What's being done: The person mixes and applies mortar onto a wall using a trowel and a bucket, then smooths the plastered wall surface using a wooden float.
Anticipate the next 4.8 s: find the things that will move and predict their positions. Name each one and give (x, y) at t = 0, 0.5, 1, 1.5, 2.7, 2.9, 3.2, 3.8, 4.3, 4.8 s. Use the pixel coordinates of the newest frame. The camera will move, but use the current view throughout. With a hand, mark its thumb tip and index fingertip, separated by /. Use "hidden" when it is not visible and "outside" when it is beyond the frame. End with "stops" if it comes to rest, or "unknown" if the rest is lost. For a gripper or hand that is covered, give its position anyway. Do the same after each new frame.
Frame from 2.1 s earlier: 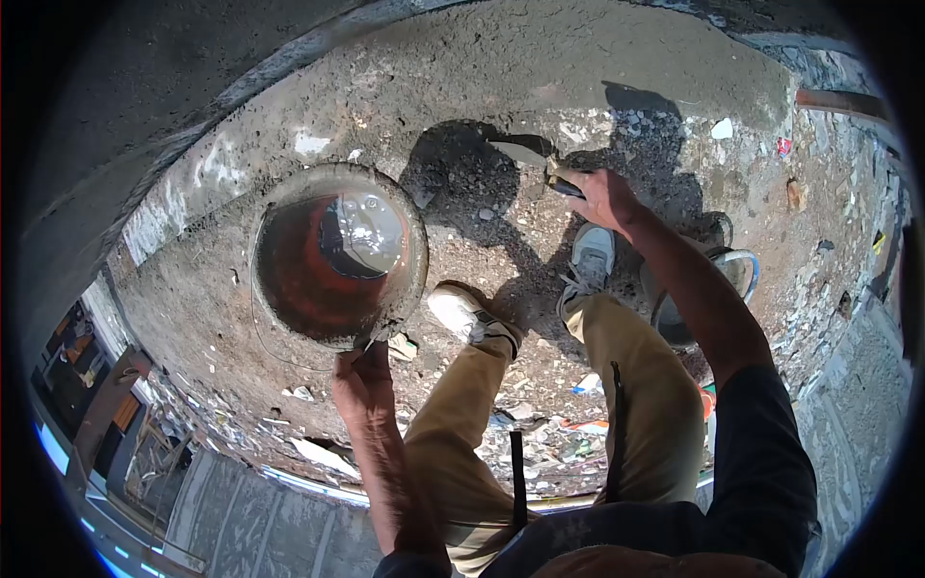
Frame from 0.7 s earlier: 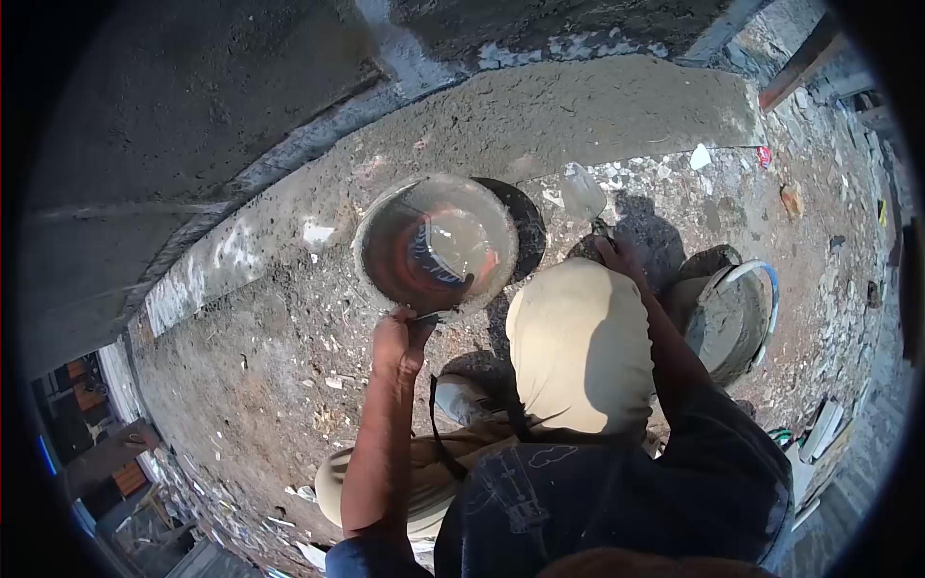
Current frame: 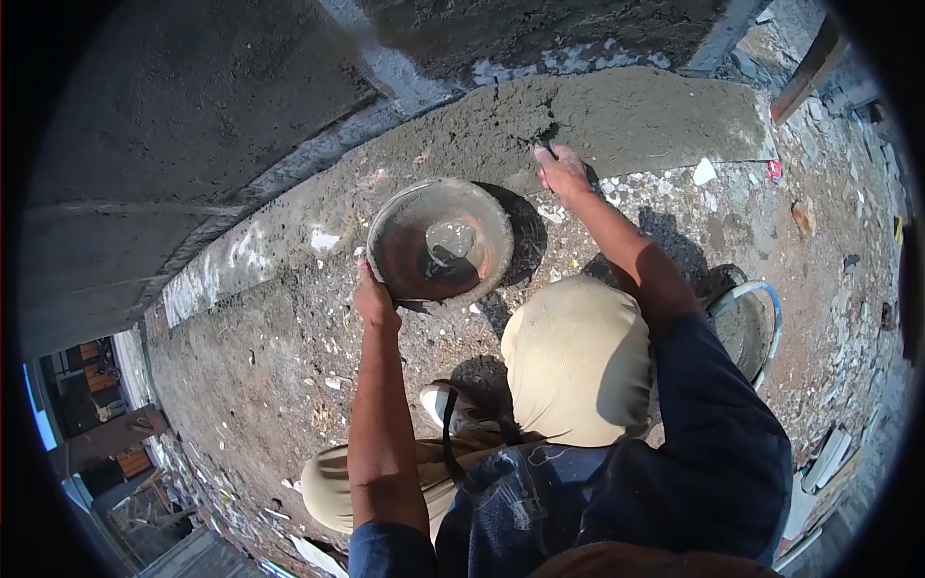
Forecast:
mortar-coated orange bucket: (439, 246) (454, 228) (444, 250) (452, 243) (415, 291) (414, 290) (417, 287) (417, 289) (422, 284) (425, 287)
steel trowel with dark handle: (535, 127) (480, 228) (617, 184) (507, 137) (540, 193) (483, 193) (467, 198) (395, 210) (385, 189) (417, 146)
left hand: (355, 258)/(379, 267) (371, 229)/(391, 232) (361, 269)/(380, 258) (365, 253)/(387, 249) (341, 316)/(360, 303) (341, 317)/(359, 304) (344, 314)/(362, 304) (347, 321)/(366, 317) stops
right hand: (536, 149)/(543, 152) (536, 245)/(528, 211) (650, 188)/(657, 178) (532, 141)/(542, 125) (567, 190)/(570, 175) (512, 187)/(518, 169) (496, 192)/(504, 181) (423, 204)/(436, 205) (399, 192)/(413, 199) (433, 162)/(446, 172)

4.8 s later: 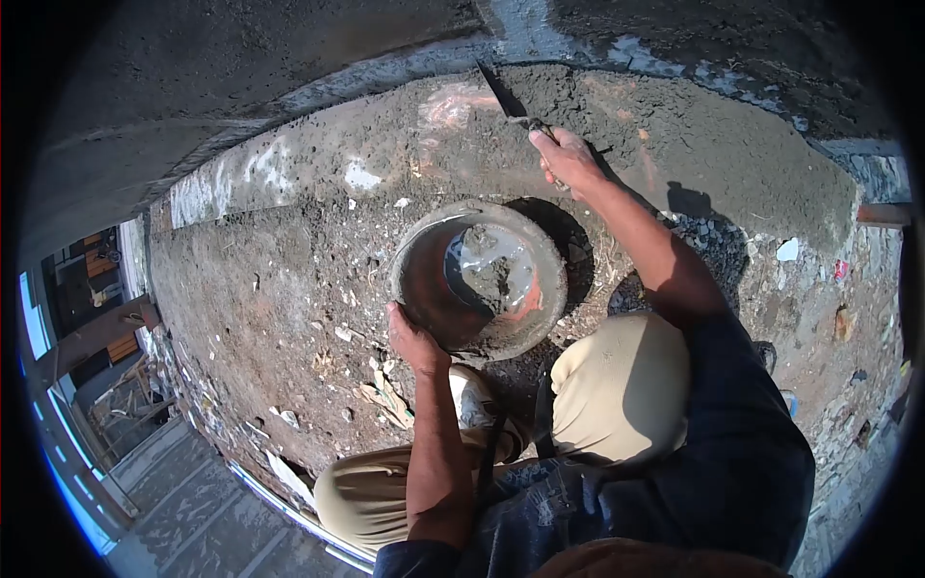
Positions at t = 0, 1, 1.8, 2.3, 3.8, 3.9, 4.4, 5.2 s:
mortar-coated orange bucket: (480, 280) (479, 280) (477, 278) (488, 265) (508, 260) stops
steel trowel with dark handle: (515, 107) (577, 153) (565, 116) (604, 197) (521, 121) (558, 109) (625, 197) (679, 145)
left hand: (388, 307)/(410, 296) (388, 306)/(414, 295) (389, 303)/(415, 292) (391, 281)/(414, 270) (408, 263)/(434, 257) (407, 267)/(430, 261) (410, 257)/(432, 249) (422, 256)/(427, 251)
right hand: (531, 136)/(541, 149) (591, 190)/(592, 201) (595, 146)/(593, 157) (643, 218)/(650, 192) (560, 146)/(572, 135) (580, 140)/(590, 133) (657, 234)/(666, 204) (706, 172)/(719, 160)

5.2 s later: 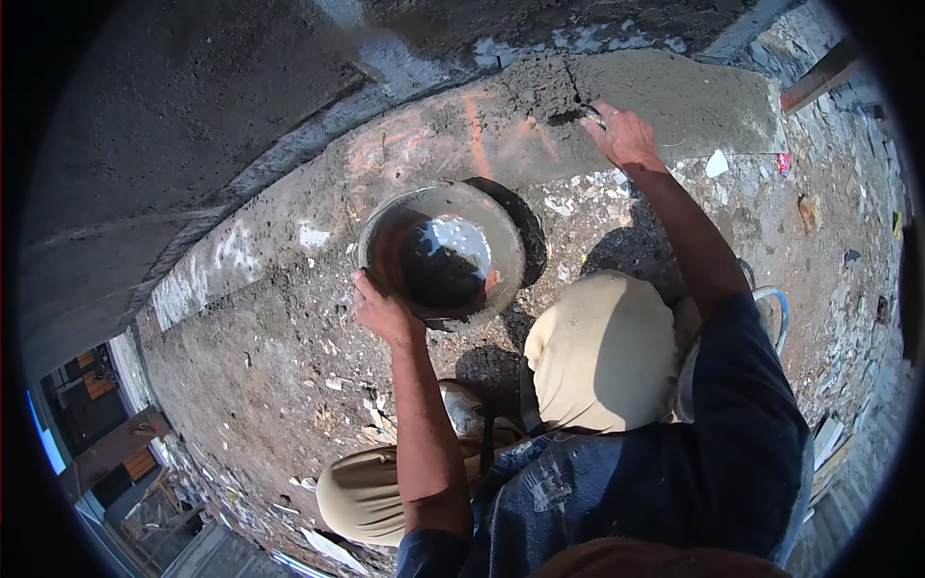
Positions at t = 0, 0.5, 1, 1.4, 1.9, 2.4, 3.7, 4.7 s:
steel trowel with dark handle: (556, 110) (461, 145) (510, 193) (600, 161) (587, 106) (487, 216) (571, 166) (658, 133)
right hand: (587, 121)/(599, 107) (506, 180)/(503, 155) (546, 213)/(549, 192) (636, 175)/(640, 159) (616, 117)/(628, 107) (546, 218)/(542, 185) (605, 197)/(608, 173) (668, 181)/(683, 170)

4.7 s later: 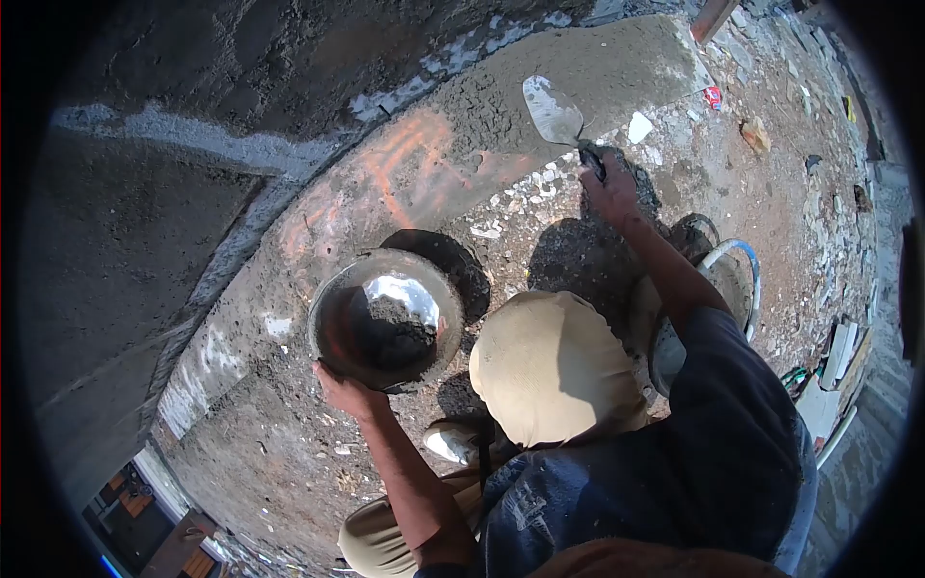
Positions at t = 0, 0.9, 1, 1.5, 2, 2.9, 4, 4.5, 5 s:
steel trowel with dark handle: (561, 123) (656, 100) (614, 97) (523, 150) (565, 126) (574, 155) (587, 160) (477, 125) (478, 150)
right hand: (586, 169)/(600, 151) (635, 130)/(641, 129) (607, 128)/(613, 124) (500, 203)/(524, 178) (563, 170)/(578, 146) (570, 192)/(577, 184) (596, 203)/(608, 192) (476, 153)/(490, 145) (482, 190)/(490, 163)

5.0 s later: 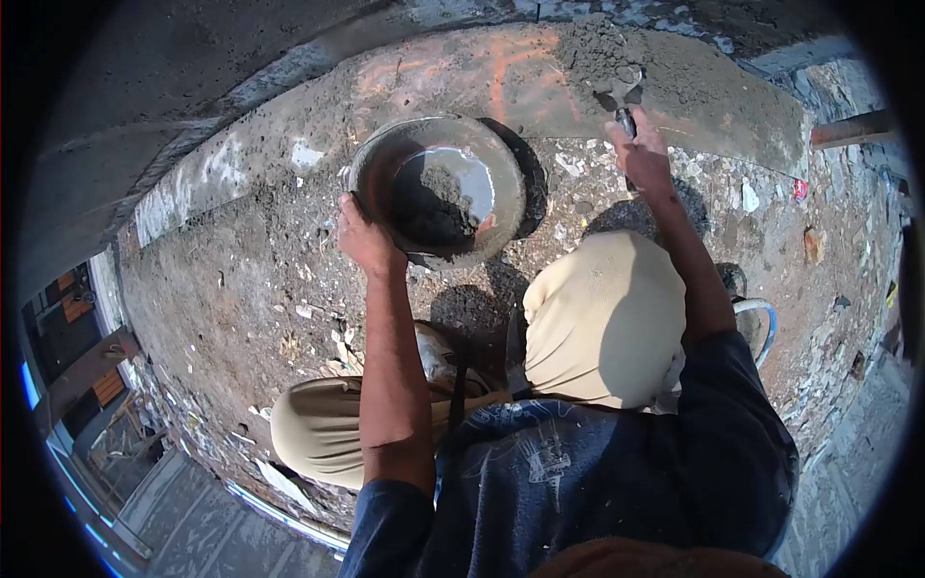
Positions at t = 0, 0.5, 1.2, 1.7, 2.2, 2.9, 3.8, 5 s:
steel trowel with dark handle: (617, 91) (458, 170) (394, 204) (450, 205) (393, 189) (589, 128) (539, 112) (684, 154)
right hand: (604, 125)/(617, 109) (510, 168)/(506, 152) (446, 193)/(442, 186) (480, 211)/(482, 182) (450, 168)/(438, 164) (620, 159)/(630, 145) (582, 150)/(595, 127) (660, 162)/(661, 169)

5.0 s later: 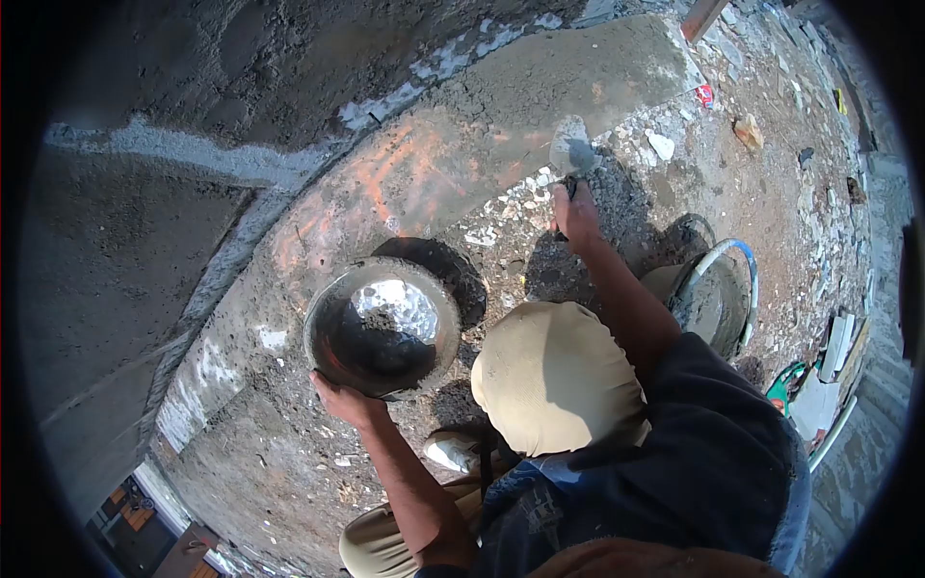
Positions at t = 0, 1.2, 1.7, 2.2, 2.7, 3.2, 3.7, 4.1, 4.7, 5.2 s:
mortar-coated orange bucket: (382, 328) (378, 329) (378, 329) (379, 332) (369, 342) (363, 352) stops
steel trowel with dark handle: (571, 159) (482, 194) (514, 173) (515, 145) (411, 241) (394, 337) (364, 374) (334, 376) (393, 343) (368, 360)
right hand: (554, 184)/(560, 187) (499, 252)/(499, 220) (524, 208)/(528, 212) (519, 173)/(527, 179) (478, 247)/(458, 220) (423, 339)/(420, 309) (375, 365)/(370, 347) (314, 350)/(308, 351) (429, 344)/(435, 328) (386, 359)/(380, 340)

